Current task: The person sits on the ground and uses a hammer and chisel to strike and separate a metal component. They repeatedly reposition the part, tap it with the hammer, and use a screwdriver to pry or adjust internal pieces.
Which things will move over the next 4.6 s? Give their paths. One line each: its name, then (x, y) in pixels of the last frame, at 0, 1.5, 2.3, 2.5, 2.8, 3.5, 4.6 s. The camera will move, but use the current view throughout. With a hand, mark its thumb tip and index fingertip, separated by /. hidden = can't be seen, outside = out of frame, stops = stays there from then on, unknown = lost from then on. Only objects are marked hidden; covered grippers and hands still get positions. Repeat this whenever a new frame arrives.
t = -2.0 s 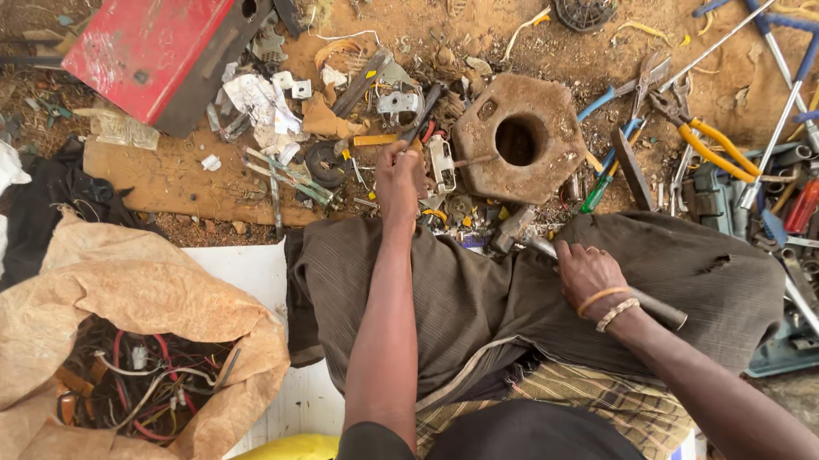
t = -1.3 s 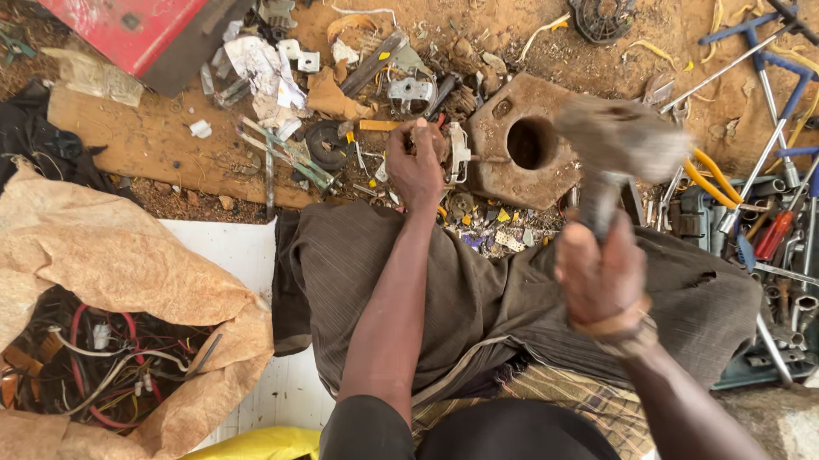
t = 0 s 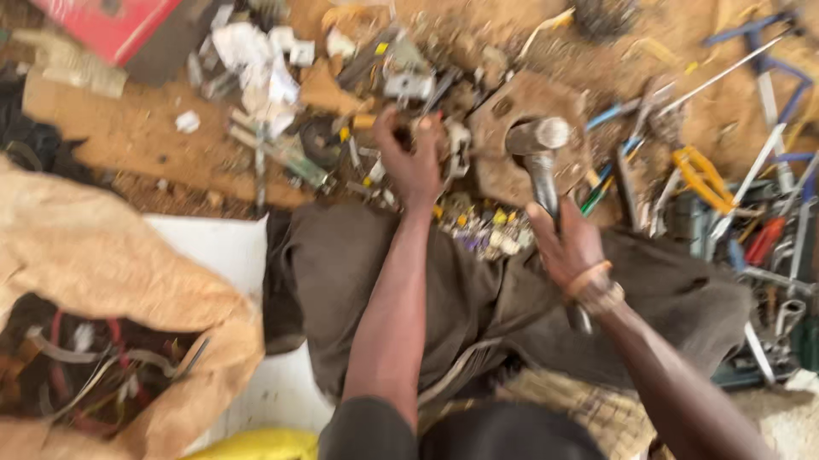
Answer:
metal hammer: (546, 194) (579, 155) (560, 207) (551, 205) (533, 211) (572, 239) (572, 239)
rusty electric motor with metal bracket: (433, 146) (435, 142) (439, 155) (438, 147) (435, 147) (454, 159) (475, 156)
left hand: (423, 122)/(394, 106) (427, 124)/(404, 106) (426, 124)/(416, 118) (423, 118)/(400, 105) (426, 115)/(403, 107) (421, 131)/(428, 110) (435, 124)/(437, 106)
right hand: (560, 195)/(546, 206) (566, 184)/(568, 200) (543, 221)/(556, 234) (543, 229)/(555, 244) (531, 223)/(550, 234) (505, 211)/(536, 166) (451, 190)/(515, 134)

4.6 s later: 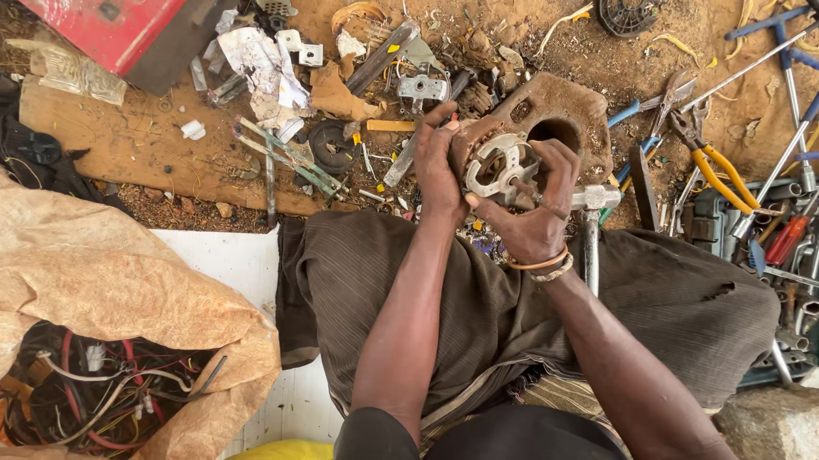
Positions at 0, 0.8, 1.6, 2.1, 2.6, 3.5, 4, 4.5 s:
rusty electric motor with metal bracket: (493, 162) (510, 146) (506, 144) (518, 144) (519, 141) (524, 142) (533, 146) (533, 155)
left hand: (451, 128)/(452, 108) (515, 172)/(487, 90) (480, 138)/(489, 102) (489, 146)/(485, 108) (525, 162)/(500, 99) (542, 172)/(514, 103) (545, 172)/(523, 100) (541, 175)/(528, 116)
right hand: (469, 197)/(537, 141) (555, 179)/(528, 137) (517, 206)/(536, 148) (512, 197)/(558, 126) (568, 171)/(532, 143) (535, 185)/(556, 150) (550, 193)/(560, 153) (695, 201)/(703, 199)

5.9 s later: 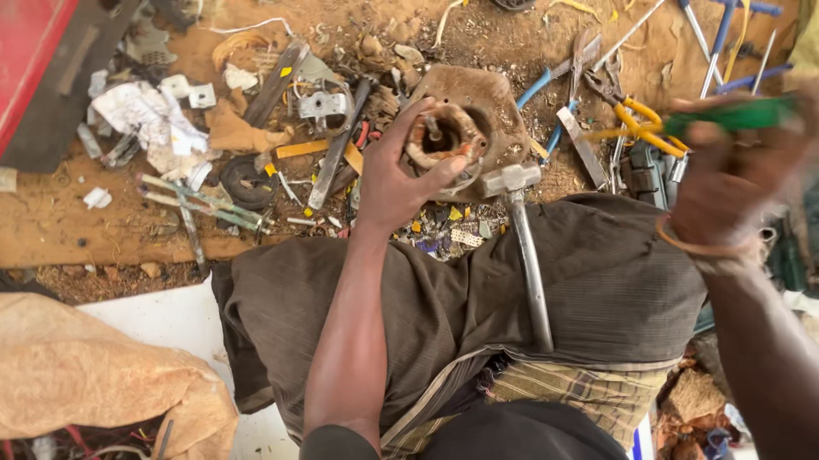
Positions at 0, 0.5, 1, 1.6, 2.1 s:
rusty electric motor with metal bracket: (444, 143) (455, 137) (454, 136) (451, 134) (463, 133)
green-handled screwdriver: (710, 120) (548, 164) (543, 158) (538, 151) (552, 169)
left hand: (459, 165)/(431, 103) (476, 165)/(439, 98) (478, 164)/(441, 98) (474, 164)/(438, 101) (485, 166)/(448, 98)
right hand: (700, 138)/(711, 129) (558, 165)/(606, 130) (544, 160)/(599, 121) (541, 171)/(576, 130) (574, 190)/(594, 172)

